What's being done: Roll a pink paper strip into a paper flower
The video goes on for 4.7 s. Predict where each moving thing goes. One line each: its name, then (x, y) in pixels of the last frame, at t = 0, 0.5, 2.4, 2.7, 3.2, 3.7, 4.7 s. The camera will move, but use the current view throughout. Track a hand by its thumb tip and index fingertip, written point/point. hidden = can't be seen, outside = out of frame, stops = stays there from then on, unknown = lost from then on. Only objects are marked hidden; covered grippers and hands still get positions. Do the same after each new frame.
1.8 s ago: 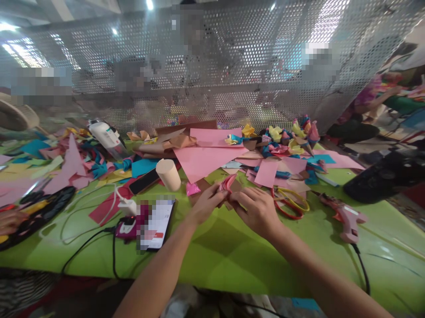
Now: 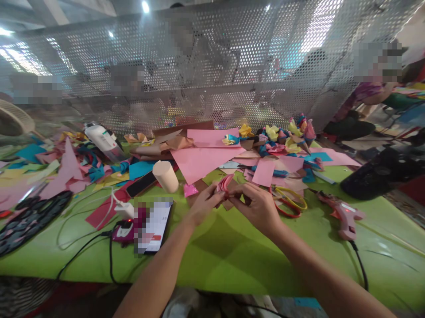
left hand: (225, 191)/(227, 192) (227, 193)/(228, 194) (228, 194)/(228, 197) (232, 197)/(230, 195) (229, 193)/(227, 189) (233, 195)/(227, 195) (233, 196)/(228, 194)
right hand: (231, 196)/(229, 198) (229, 198)/(227, 200) (233, 202)/(233, 207) (234, 200)/(234, 205) (233, 195)/(232, 196) (235, 192)/(231, 193) (237, 194)/(234, 196)

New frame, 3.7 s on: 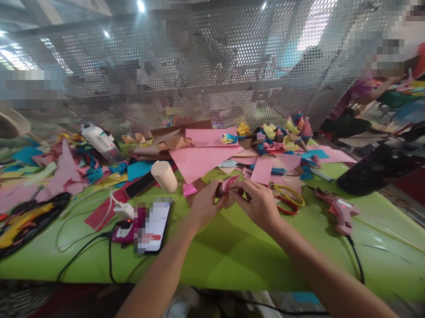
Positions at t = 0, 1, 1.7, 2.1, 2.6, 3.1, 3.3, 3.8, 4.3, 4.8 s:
left hand: (231, 194)/(226, 193) (231, 195)/(227, 193) (227, 191)/(229, 193) (232, 196)/(230, 195) (233, 201)/(231, 197) (223, 191)/(226, 190) (221, 191)/(225, 190) (221, 193)/(230, 188) (225, 194)/(228, 190) (225, 195)/(230, 184)
right hand: (234, 190)/(230, 192) (236, 192)/(233, 195) (236, 190)/(232, 191) (233, 192)/(227, 193) (235, 191)/(232, 195) (237, 186)/(239, 185) (231, 191)/(233, 191) (230, 194)/(231, 200) stops

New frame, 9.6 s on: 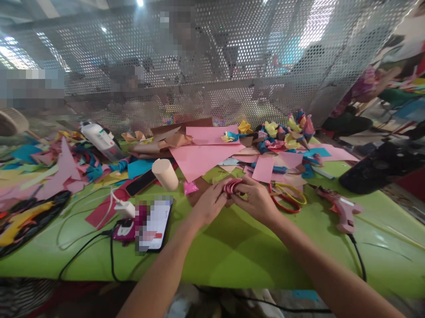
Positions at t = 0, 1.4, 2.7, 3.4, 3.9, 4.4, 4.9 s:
left hand: (227, 192)/(234, 178) (229, 193)/(235, 179) (231, 196)/(232, 179) (235, 199)/(235, 178) (232, 199)/(234, 179) stops

